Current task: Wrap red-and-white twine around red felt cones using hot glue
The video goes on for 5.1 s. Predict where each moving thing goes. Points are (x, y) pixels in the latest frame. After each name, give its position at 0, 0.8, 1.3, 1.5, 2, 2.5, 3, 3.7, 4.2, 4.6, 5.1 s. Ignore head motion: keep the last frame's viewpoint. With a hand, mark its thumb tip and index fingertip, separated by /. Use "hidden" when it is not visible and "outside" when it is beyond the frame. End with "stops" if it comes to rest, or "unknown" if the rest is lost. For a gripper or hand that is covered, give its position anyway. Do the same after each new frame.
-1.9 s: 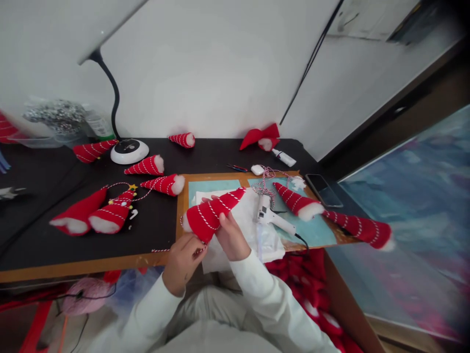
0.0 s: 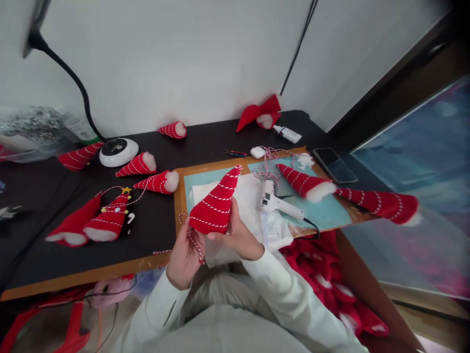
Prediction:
red felt cone wrapped in twine: (216, 206) (216, 214) (222, 217) (221, 219) (221, 218) (233, 217) (225, 260) (240, 255) (238, 241) (225, 212) (226, 215)
length of red-and-white twine: (196, 246) (197, 248) (199, 251) (198, 253) (191, 237) (190, 234) (192, 231) (207, 232) (207, 233) (206, 237) (208, 239)
left hand: (187, 222)/(193, 212) (190, 227)/(194, 214) (193, 229)/(196, 222) (194, 230)/(195, 224) (199, 228)/(189, 236) (202, 232)/(194, 232) (203, 227)/(207, 218) (216, 227)/(221, 233) (219, 222)/(220, 212) (211, 215)/(203, 210) (216, 223)/(210, 220)
right hand: (207, 235)/(219, 193) (231, 200)/(218, 197) (251, 191)/(222, 201) (252, 189)/(223, 202) (222, 214)/(225, 201) (226, 233)/(235, 204) (237, 237)/(228, 225) (237, 221)/(232, 221) (235, 223)/(231, 223) (291, 198)/(287, 192) (298, 220)/(287, 195)

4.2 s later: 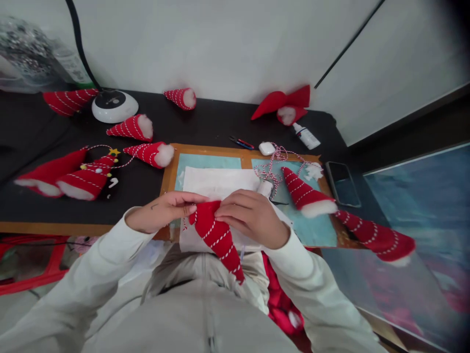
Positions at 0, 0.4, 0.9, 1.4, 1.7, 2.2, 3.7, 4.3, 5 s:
red felt cone wrapped in twine: (216, 235) (211, 202) (212, 205) (214, 203) (215, 201) (215, 195) stops
length of red-and-white twine: (186, 220) (184, 223) (186, 224) (188, 219) (188, 216) (188, 205) (187, 196) stops
white hot glue gun: (266, 191) (267, 205) (267, 203) (264, 201) (267, 204) stops
small red and black thread snips: (242, 143) (242, 143) (242, 143) (242, 143) (242, 143) (245, 140) (198, 204) (196, 198) (193, 196)
left hand: (201, 211)/(206, 201) (195, 202)/(189, 194) (199, 211)/(194, 206) unknown
right hand: (217, 218)/(213, 216) (286, 206)/(283, 199) (284, 228)/(282, 201) (281, 216)/(275, 189) (258, 154)/(258, 139) (238, 144)/(242, 137) (199, 212)/(198, 214) (197, 204)/(196, 210) (197, 200)/(194, 213)

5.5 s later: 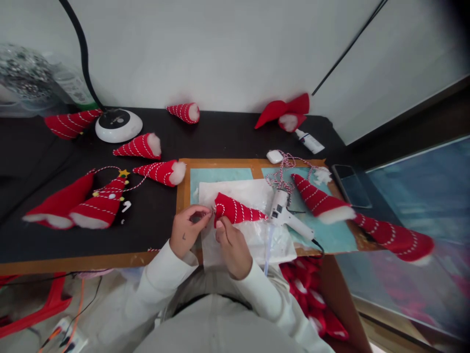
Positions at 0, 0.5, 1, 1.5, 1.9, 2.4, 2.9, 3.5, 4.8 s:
length of red-and-white twine: (206, 214) (206, 215) (206, 216) (205, 214) (204, 215) (203, 216) (204, 216) (203, 217) (139, 217)
small red and black thread snips: (216, 216) (216, 217) (215, 218) (215, 218) (214, 219) (213, 219) (214, 220) (213, 221) (256, 172)
left hand: (210, 214)/(211, 214) (209, 216)/(211, 215) (209, 218)/(212, 217) (208, 217)/(209, 214) (207, 219)/(209, 217) (207, 219)/(208, 218) (208, 218)/(209, 217) (208, 219)/(208, 218) (232, 211)/(224, 214)
right hand: (218, 220)/(215, 232) (218, 220)/(216, 234) (217, 221)/(215, 231) (216, 223)/(216, 233) (215, 224)/(215, 234) (215, 224)/(216, 237) (215, 224)/(215, 235) (215, 224)/(215, 235) (222, 203)/(219, 201)

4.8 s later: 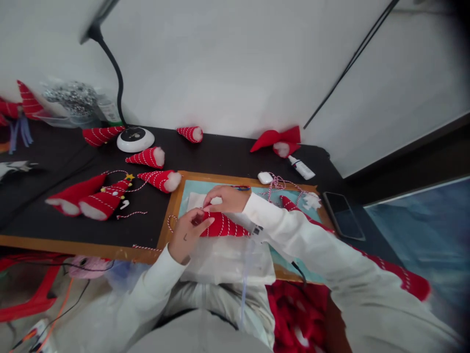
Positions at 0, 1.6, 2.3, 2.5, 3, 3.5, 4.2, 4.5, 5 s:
red felt cone wrapped in twine: (219, 227) hidden (201, 210) stops
white hot glue gun: (258, 233) (258, 233) (296, 241) (253, 264) (240, 257) (246, 261) (269, 231) (271, 237) (271, 237)
small red and black thread snips: (242, 188) (229, 188) (237, 188) stops
right hand: (204, 210)/(203, 208) (238, 205)/(232, 193) (280, 243)/(281, 238) (246, 264)/(249, 267) (232, 259)/(240, 269) (239, 263)/(247, 271) (258, 235)/(253, 228) (215, 239)/(216, 232) (219, 236)/(216, 236)

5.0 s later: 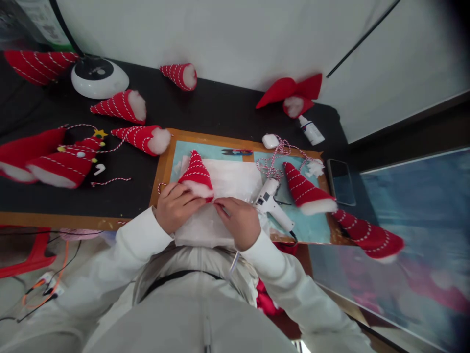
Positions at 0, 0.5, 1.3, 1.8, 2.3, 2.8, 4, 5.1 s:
red felt cone wrapped in twine: (197, 177) (197, 177) (196, 176) (196, 177) (196, 176) (196, 177) (196, 178) (172, 181)
left hand: (204, 198)/(206, 200) (203, 199)/(206, 201) (203, 199)/(208, 202) (204, 199)/(206, 202) (205, 200)/(206, 202) (207, 199)/(205, 200) (205, 201)/(208, 199) (146, 180)/(148, 170)
right hand: (216, 204)/(213, 204) (218, 206)/(213, 203) (211, 198)/(210, 198) (215, 201)/(211, 201) (211, 198)/(211, 198) (210, 196)/(212, 196) (227, 195)/(224, 196) (330, 295)/(336, 292)

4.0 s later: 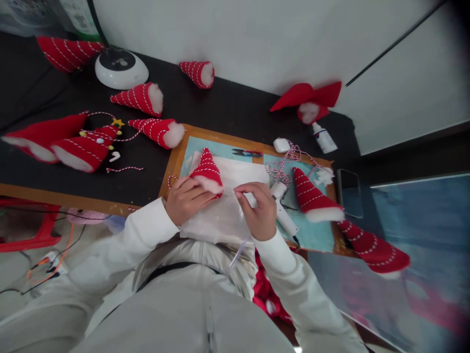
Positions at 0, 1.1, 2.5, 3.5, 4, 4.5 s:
red felt cone wrapped in twine: (207, 174) (185, 174) (228, 176) (212, 184) (219, 200) (225, 192)
left hand: (213, 196)/(217, 195) (162, 170)/(164, 160) (217, 188)/(220, 181) (222, 151)/(218, 144) (219, 159)/(228, 166) (224, 172)/(222, 166)
right hand: (237, 193)/(234, 193) (335, 295)/(341, 294) (240, 159)/(235, 159) (213, 175)/(221, 165) (232, 175)/(229, 169) (240, 172)/(243, 161)

